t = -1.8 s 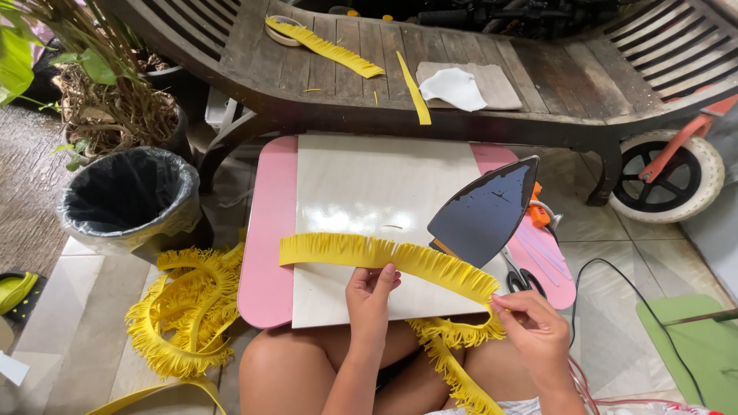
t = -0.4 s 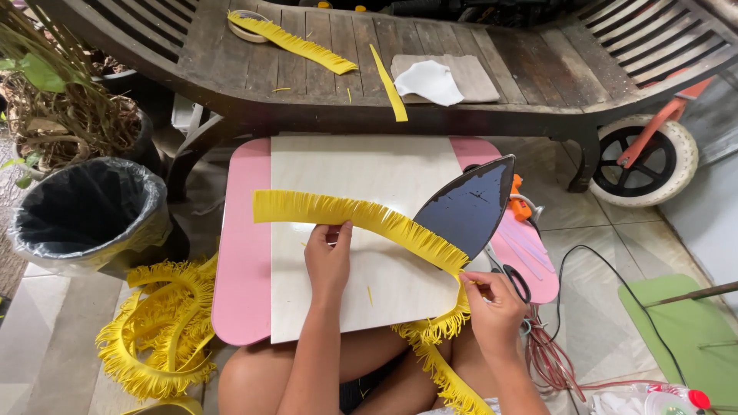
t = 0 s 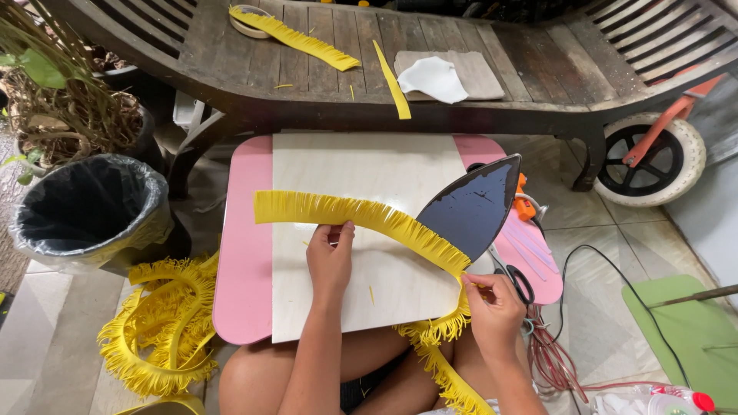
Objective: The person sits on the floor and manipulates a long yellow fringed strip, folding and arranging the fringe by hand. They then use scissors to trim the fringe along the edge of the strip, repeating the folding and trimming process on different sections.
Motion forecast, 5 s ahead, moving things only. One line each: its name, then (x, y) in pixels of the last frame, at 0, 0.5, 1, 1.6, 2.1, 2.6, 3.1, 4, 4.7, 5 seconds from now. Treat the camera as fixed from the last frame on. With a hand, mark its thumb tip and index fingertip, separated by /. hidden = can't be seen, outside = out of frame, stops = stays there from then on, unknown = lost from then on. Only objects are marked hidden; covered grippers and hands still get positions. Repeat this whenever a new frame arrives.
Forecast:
black-handled scissors: (512, 276) (512, 276) (512, 276) (512, 276) (512, 276) (512, 276) (512, 276) (504, 280) (552, 319) (475, 293)
left hand: (348, 226)/(348, 225) (349, 226)/(349, 226) (377, 240)/(363, 232) (419, 263)/(417, 259) (422, 267)/(420, 254) (424, 269)/(425, 265) (434, 275)/(432, 260) stops
right hand: (467, 284)/(469, 282) (465, 281)/(468, 281) (463, 282)/(466, 283) (462, 285)/(468, 286) (462, 286)/(467, 280) (462, 282)/(467, 278) (463, 284)/(468, 279) (507, 294)/(512, 272) (559, 337)/(558, 314) (495, 323)/(496, 310)

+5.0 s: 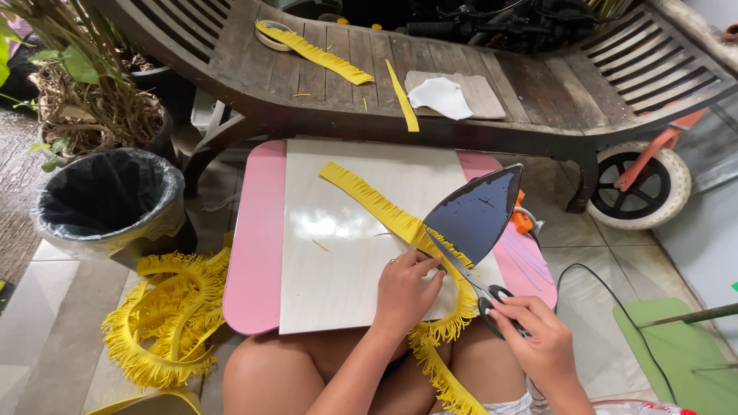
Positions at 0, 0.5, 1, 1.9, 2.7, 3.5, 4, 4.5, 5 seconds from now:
right hand: (496, 318)/(497, 306) (490, 313)/(491, 301) (498, 311)/(496, 299) (501, 306)/(500, 295) (504, 304)/(502, 292) (497, 309)/(494, 297) (493, 304)/(493, 293) (495, 303)/(495, 293) (503, 299)/(497, 292)

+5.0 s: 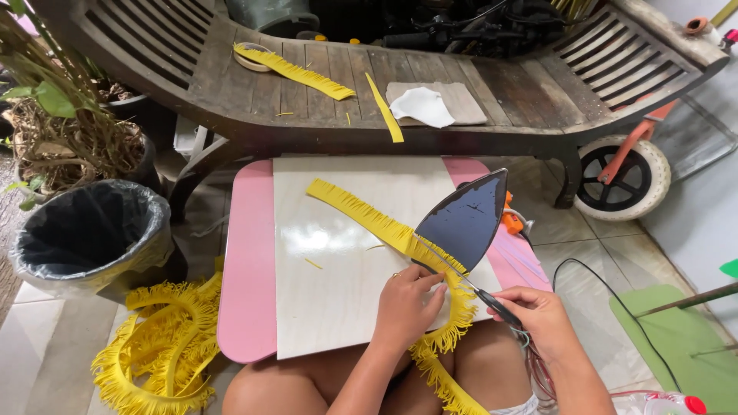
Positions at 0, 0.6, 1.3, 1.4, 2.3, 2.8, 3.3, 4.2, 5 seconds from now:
long yellow fringed strip: (442, 265) (446, 265) (436, 262) (434, 262) (440, 262) (435, 262) (441, 267) (436, 281) (377, 308)
black-handled scissors: (479, 293) (479, 293) (484, 286) (483, 285) (478, 292) (483, 286) (535, 289) (494, 296) (494, 296)
left hand: (440, 289)/(441, 276) (442, 287)/(443, 275) (440, 287)/(441, 276) (440, 287)/(440, 275) (439, 289)/(439, 277) (442, 289)/(440, 279) (439, 291)/(439, 279) (438, 308)/(435, 296) (357, 288)/(359, 283)
right hand: (499, 305)/(494, 298) (503, 300)/(496, 296) (513, 296)/(506, 293) (513, 295)/(507, 292) (506, 301)/(499, 296) (509, 296)/(504, 293) (545, 296)/(543, 288) (486, 304)/(461, 312) (413, 305)/(393, 303)

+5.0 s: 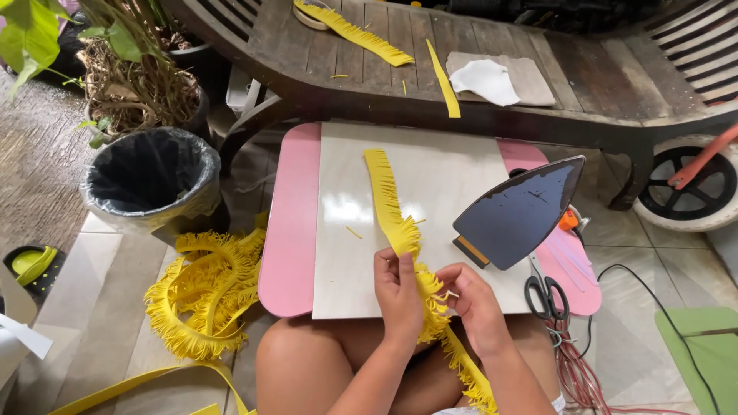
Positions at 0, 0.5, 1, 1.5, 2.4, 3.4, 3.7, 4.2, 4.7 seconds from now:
long yellow fringed strip: (423, 280) (429, 256) (428, 256) (428, 261) (428, 278) (405, 262) (422, 281) (405, 255) (411, 261)
left hand: (407, 257)/(408, 253) (427, 272)/(419, 283) (432, 272)/(423, 284) (423, 270)/(411, 274) (407, 261)/(408, 280) (396, 275)/(401, 286) (397, 268)/(402, 285) (405, 270)/(410, 285) (411, 275)/(415, 291)
right hand: (459, 282)/(439, 277) (446, 263)/(436, 279) (444, 266)/(444, 293) (422, 309)/(432, 316) (454, 242)/(423, 264) (396, 315)/(404, 314) (459, 245)/(431, 260) (410, 259)/(419, 288) (440, 257)/(428, 294)

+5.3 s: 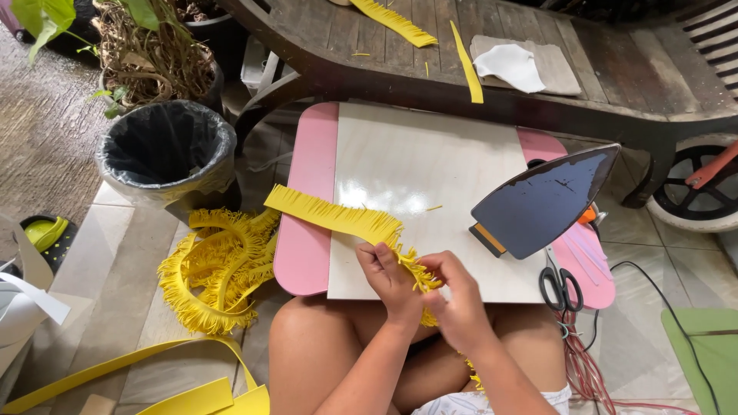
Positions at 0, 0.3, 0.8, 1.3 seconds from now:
long yellow fringed strip: (415, 270) (422, 259) (427, 257) (416, 273)
left hand: (380, 250)/(388, 257) (396, 252)/(399, 258) (406, 250)/(402, 261) (370, 245)/(382, 250)
right hand: (429, 288)/(421, 266) (421, 267)/(434, 281) (406, 285)/(432, 301) (448, 304)/(444, 259)

